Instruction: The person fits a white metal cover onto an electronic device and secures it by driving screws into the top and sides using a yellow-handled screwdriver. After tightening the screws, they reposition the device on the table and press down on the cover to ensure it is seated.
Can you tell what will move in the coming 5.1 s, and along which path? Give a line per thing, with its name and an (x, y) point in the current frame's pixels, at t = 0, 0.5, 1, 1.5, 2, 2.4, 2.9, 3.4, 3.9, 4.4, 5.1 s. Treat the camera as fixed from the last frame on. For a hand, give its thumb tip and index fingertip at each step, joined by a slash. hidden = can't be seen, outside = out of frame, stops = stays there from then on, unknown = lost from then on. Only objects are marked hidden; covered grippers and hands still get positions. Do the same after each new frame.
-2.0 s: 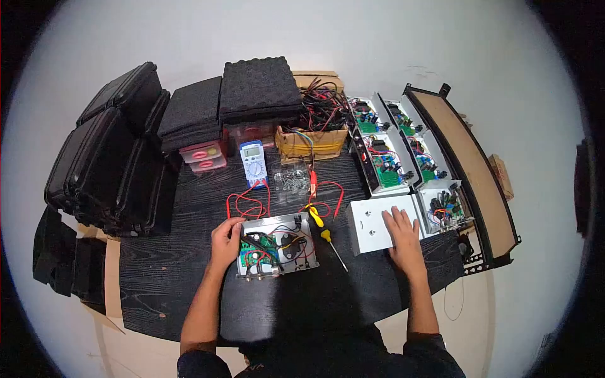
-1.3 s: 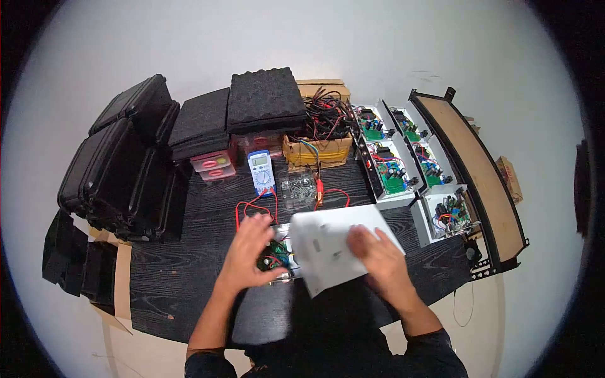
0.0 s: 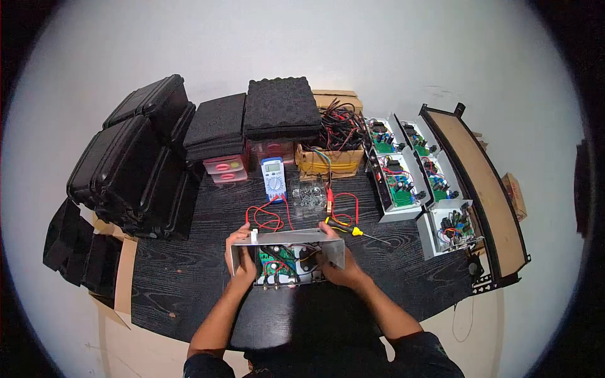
white metal cover: (287, 239) (294, 236) (291, 237) (289, 240) (298, 241) (298, 241) (298, 245) stops
electronic device chassis with circuit board: (291, 264) (291, 264) (291, 264) (291, 264) (299, 267) (302, 268) (300, 273) stops
left hand: (245, 241)/(246, 236) (252, 241)/(252, 229) (255, 244)/(253, 228) (257, 247)/(255, 233) (264, 248)/(262, 234) (264, 248)/(263, 234) (266, 256)/(262, 234) (268, 262)/(261, 236) (269, 258)/(261, 236) (266, 274)/(264, 234) (262, 289)/(261, 233)
right hand: (321, 253)/(324, 224) (329, 237)/(330, 218) (325, 243)/(327, 223) (326, 246)/(324, 225) (337, 253)/(333, 223) (335, 258)/(335, 223) (334, 254)/(332, 227) (330, 250)/(333, 228) (330, 250)/(332, 229) (329, 253)/(332, 227) (349, 280)/(334, 224)

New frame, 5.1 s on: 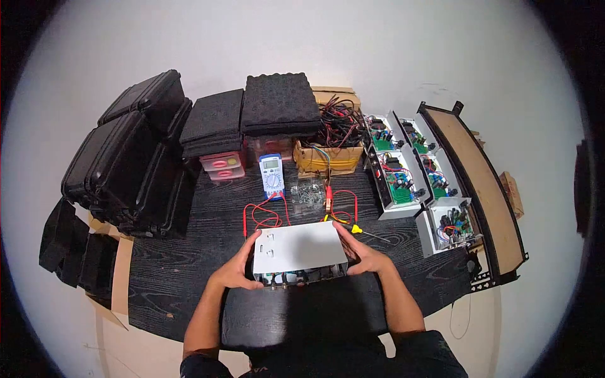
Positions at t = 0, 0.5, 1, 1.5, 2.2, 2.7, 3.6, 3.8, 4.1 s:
left hand: (262, 289)/(259, 231) (260, 290)/(259, 232) (266, 293)/(264, 234) (265, 294)/(264, 235) (265, 290)/(256, 228) (268, 287)/(255, 230) (267, 270)/(257, 235) stops
right hand: (350, 278)/(334, 222) (345, 279)/(331, 226) (345, 280)/(330, 228) (344, 281)/(330, 231) (341, 280)/(330, 233) (341, 275)/(329, 232) (336, 261)/(330, 227) (327, 260)/(330, 229) (328, 255)/(332, 230)

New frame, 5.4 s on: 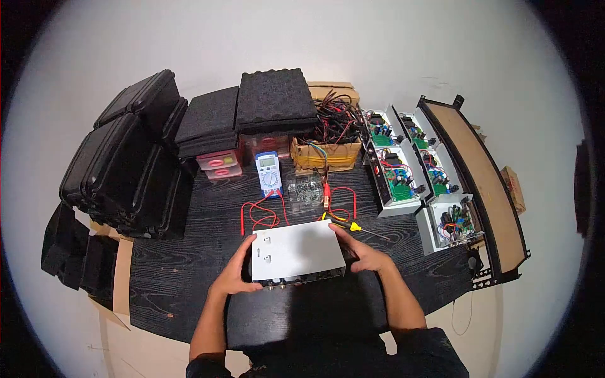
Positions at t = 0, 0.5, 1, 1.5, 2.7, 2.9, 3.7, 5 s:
white metal cover: (297, 250) (297, 254) (296, 255) (296, 255) (315, 226) (309, 226) (300, 241) (304, 224)
electronic device chassis with circuit board: (300, 279) (299, 283) (297, 284) (296, 285) (318, 268) (312, 268) hidden (306, 266)
left hand: (264, 290)/(255, 236) (261, 295)/(253, 233) (265, 290)/(254, 232) (269, 292)/(257, 232) (312, 273)/(292, 209) (307, 274)/(290, 208) (288, 262)/(279, 216) (303, 275)/(284, 209)
right hand: (345, 276)/(330, 227) (341, 281)/(328, 231) (337, 281)/(327, 229) (338, 281)/(326, 231) (322, 275)/(322, 232) (320, 273)/(320, 232) (316, 234)/(307, 222) (309, 177)/(312, 178)

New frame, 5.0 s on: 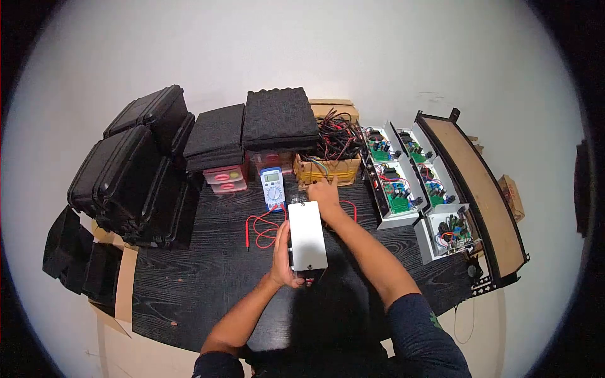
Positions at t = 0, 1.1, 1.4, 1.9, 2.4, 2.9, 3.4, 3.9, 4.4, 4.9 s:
left hand: (306, 283)/(288, 221) (307, 277)/(325, 242) (307, 277)/(325, 241) (308, 278)/(325, 241) (307, 278)/(327, 239) (307, 277)/(328, 240) (307, 277)/(328, 239) (309, 275)/(327, 242) (310, 270)/(311, 262) (307, 269)/(315, 264)
right hand: (311, 191)/(314, 192) (315, 275)/(311, 267) (318, 271)/(313, 264) (318, 275)/(312, 266) (313, 275)/(316, 264) (314, 275)/(316, 265) (310, 275)/(316, 263) (316, 192)/(320, 193) (314, 195)/(315, 197) (313, 196)/(313, 194)

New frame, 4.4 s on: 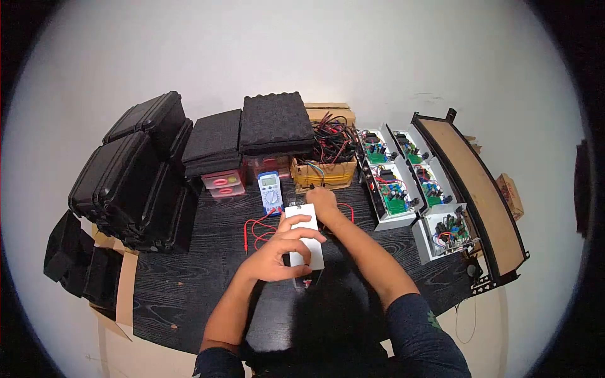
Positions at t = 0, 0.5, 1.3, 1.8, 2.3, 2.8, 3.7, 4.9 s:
left hand: (307, 272)/(307, 264) (303, 270)/(312, 265) (295, 193)/(314, 205) (297, 193)/(314, 206) (276, 204)/(291, 199) (303, 272)/(313, 253) (304, 270)/(313, 252) (293, 236)/(300, 218)
right hand: (311, 198)/(312, 200) (310, 199)/(310, 197) (308, 199)/(310, 198) (304, 194)/(311, 192) (304, 211)/(302, 205) (305, 212)/(303, 206) (302, 208)/(298, 202) (338, 237)/(342, 228)

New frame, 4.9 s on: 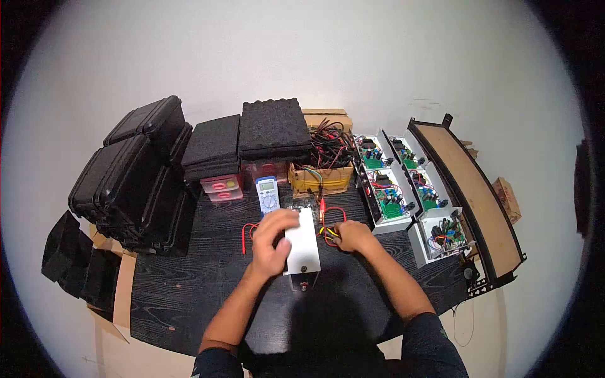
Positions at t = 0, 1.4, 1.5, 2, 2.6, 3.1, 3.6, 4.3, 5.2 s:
yellow-handled screwdriver: (344, 241) (320, 179) (315, 179) (310, 180) (300, 170) stops
left hand: (290, 239)/(296, 221) (294, 219)/(300, 206) (294, 219)/(299, 206) (292, 213)/(300, 202) (295, 199)/(309, 203) (285, 196)/(303, 202) (302, 277)/(311, 256) (297, 277)/(284, 205) (309, 272)/(325, 247)
right hand: (334, 241)/(338, 232) (325, 180)/(328, 154) (320, 183)/(323, 157) (302, 185)/(314, 155) (295, 173)/(300, 158) (291, 175)/(296, 155) (294, 169)/(293, 155) (292, 174)/(293, 154) (288, 179)/(295, 156)

